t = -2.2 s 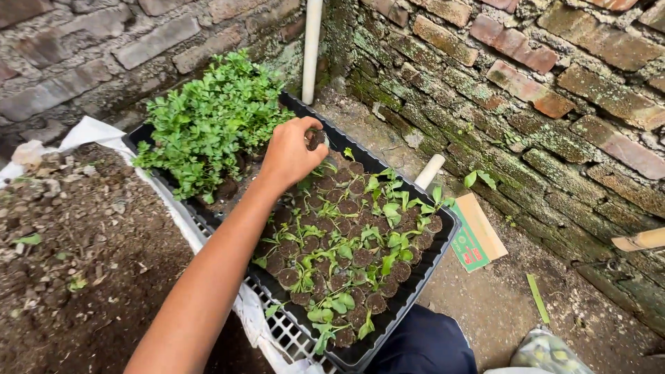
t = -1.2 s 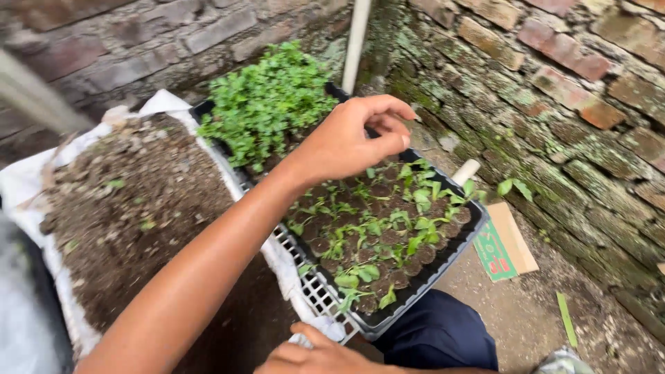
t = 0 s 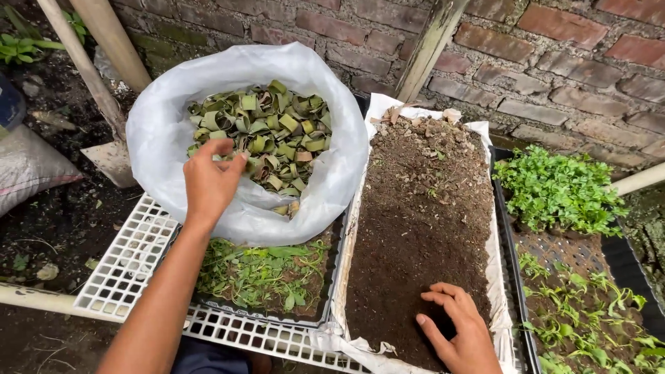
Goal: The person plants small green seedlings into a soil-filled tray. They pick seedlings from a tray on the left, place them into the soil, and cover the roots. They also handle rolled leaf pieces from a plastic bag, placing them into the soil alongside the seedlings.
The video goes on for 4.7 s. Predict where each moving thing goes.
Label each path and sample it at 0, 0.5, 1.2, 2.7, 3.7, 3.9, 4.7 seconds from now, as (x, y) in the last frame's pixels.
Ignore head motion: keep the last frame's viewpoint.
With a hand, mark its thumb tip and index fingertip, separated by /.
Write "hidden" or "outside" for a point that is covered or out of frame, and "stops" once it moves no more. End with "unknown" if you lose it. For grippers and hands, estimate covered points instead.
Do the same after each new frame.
left hand: (244, 153)/(235, 145) (291, 217)/(275, 209) (280, 211)/(280, 183) (342, 262)/(346, 241) (336, 259)/(338, 238) (333, 258)/(338, 238) (345, 268)/(353, 247)
right hand: (421, 317)/(421, 298) (422, 323)/(421, 305) (415, 327)/(412, 309) (399, 261)/(393, 258) (392, 287)/(387, 279) (397, 278)/(391, 275) (447, 235)/(440, 209)

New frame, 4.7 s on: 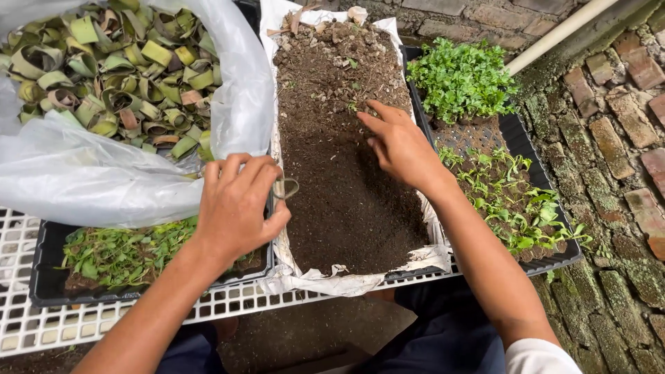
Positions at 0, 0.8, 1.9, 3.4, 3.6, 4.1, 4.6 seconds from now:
rolled leaf ring: (285, 188) (296, 201) (291, 202) (307, 212) (319, 220) (351, 233) (352, 235)
left hand: (278, 203)/(280, 179) (289, 214)/(291, 193) (286, 216)/(285, 194) (301, 222)/(302, 203) (314, 233)/(314, 212) (340, 242)/(348, 223) (339, 246)/(350, 225)
right hand: (373, 142)/(361, 116) (342, 227)/(353, 182) (360, 156)/(348, 155) (356, 222)/(353, 219) (386, 205)/(378, 209) (383, 218)/(383, 216) (350, 188)/(345, 188)

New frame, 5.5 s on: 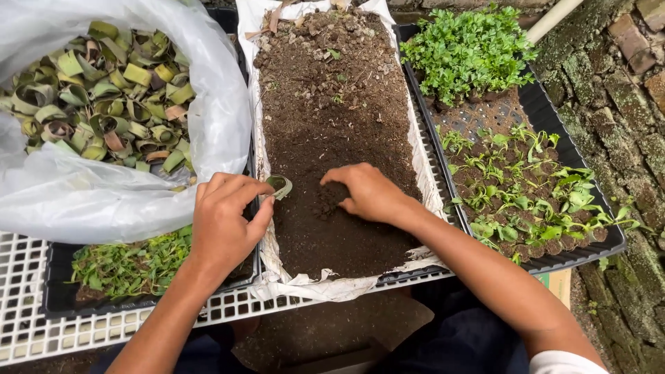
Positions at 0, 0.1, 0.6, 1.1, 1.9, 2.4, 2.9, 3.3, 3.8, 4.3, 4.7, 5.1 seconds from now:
rolled leaf ring: (277, 187) (280, 190) (270, 186) (265, 190) (264, 193) (270, 194) (267, 197) (268, 198) (265, 198) (268, 197) (277, 204) (327, 201)
left hand: (271, 197)/(272, 195) (269, 201)/(273, 198) (257, 197)/(261, 195) (251, 203)/(254, 200) (251, 206)/(252, 205) (258, 207)/(261, 206) (253, 211)/(255, 207) (254, 211)/(256, 208) (253, 211)/(255, 208) (254, 210)/(255, 208) (266, 214)/(267, 213) (320, 206)/(318, 210)
right hand: (344, 207)/(326, 188) (352, 193)/(326, 170) (289, 246)/(280, 177) (331, 217)/(310, 199) (323, 242)/(327, 175) (317, 200)/(302, 181) (327, 175)/(324, 174) (334, 162)/(322, 160) (299, 235)/(299, 163) (298, 234)/(291, 208) (306, 226)/(297, 207) (369, 178)/(370, 146)

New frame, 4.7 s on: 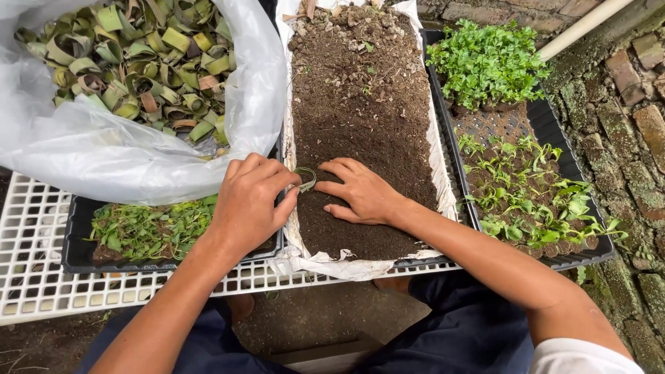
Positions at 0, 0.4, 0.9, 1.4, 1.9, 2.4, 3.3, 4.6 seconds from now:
rolled leaf ring: (303, 180) (349, 184) stops
broad-leaved green seedling: hidden hidden hidden hidden (200, 178) (160, 159) (279, 182) (279, 182)
left hand: (296, 187)/(297, 186) (344, 186)/(342, 190) (316, 174)/(322, 152) (204, 205)/(207, 197) (174, 170)/(183, 171) (138, 150)/(137, 146) (213, 224)/(205, 230) (192, 185)/(198, 189)
right hand: (325, 206)/(316, 187) (394, 163)/(397, 133) (397, 172)/(390, 168) (382, 189)/(381, 164) (389, 193)/(384, 178) (387, 195)/(382, 180) (390, 199)/(384, 185) (391, 202)/(385, 187)

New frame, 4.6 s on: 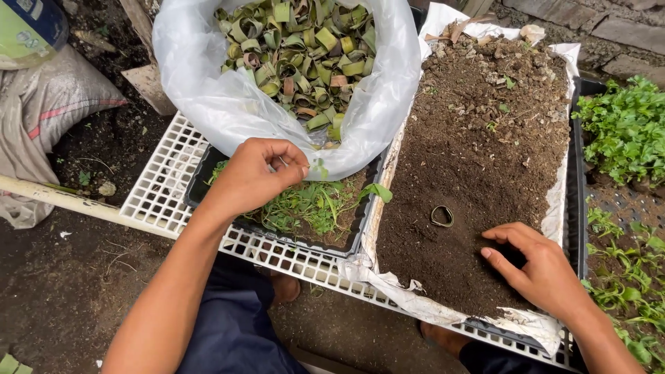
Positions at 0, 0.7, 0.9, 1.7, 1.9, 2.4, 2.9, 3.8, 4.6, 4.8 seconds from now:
small green seedling: (320, 169) (388, 187) (392, 190) (470, 206) (466, 207) (456, 193) (469, 209) (460, 203) (454, 199) (453, 200)
left hand: (302, 171)/(305, 176) (392, 202)/(404, 194) (394, 208)/(408, 201) (459, 203)/(467, 201) (454, 206)/(461, 204) (441, 193)/(451, 191) (458, 207)/(465, 207) (453, 205)/(457, 202) (449, 205)/(453, 200) (449, 204)/(450, 198)
right hand: (485, 254)/(482, 236) (399, 212)/(381, 212) (398, 217)/(389, 225) (509, 229)/(504, 216) (470, 245)/(478, 217) (448, 227)/(442, 203) (444, 232)/(452, 191) (464, 249)/(459, 246) (506, 215)/(494, 196) (448, 246)/(448, 214)

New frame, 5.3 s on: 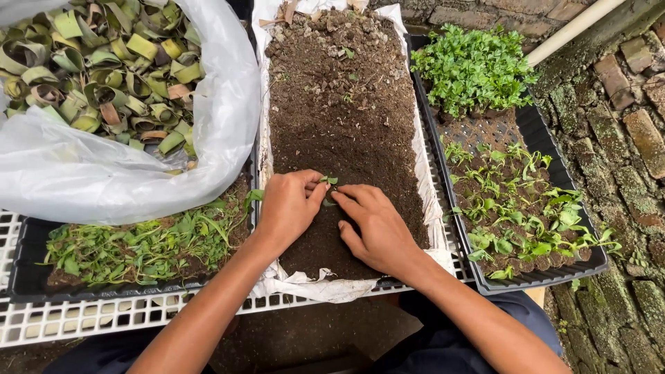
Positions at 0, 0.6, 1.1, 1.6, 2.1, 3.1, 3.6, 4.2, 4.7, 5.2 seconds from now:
rolled leaf ring: (329, 198) (329, 198) (329, 198) (332, 205) (333, 205) (498, 148) (538, 121) hidden hidden hidden
small green seedling: (329, 181) (329, 182) (329, 186) (332, 190) (331, 192) (478, 127) (540, 117) hidden hidden hidden
left hand: (326, 185)/(326, 180) (323, 187)/(326, 183) (323, 192)/(327, 187) (325, 197)/(329, 193) (325, 196)/(329, 192) (479, 129)/(471, 129) (538, 120)/(539, 118) (498, 147)/(505, 143) (314, 193)/(322, 179) (165, 108)/(160, 108)
right hand: (343, 221)/(334, 195) (344, 208)/(341, 198) (344, 200)/(339, 192) (328, 204)/(336, 199) (332, 202)/(336, 198) (407, 260)/(395, 235) unknown

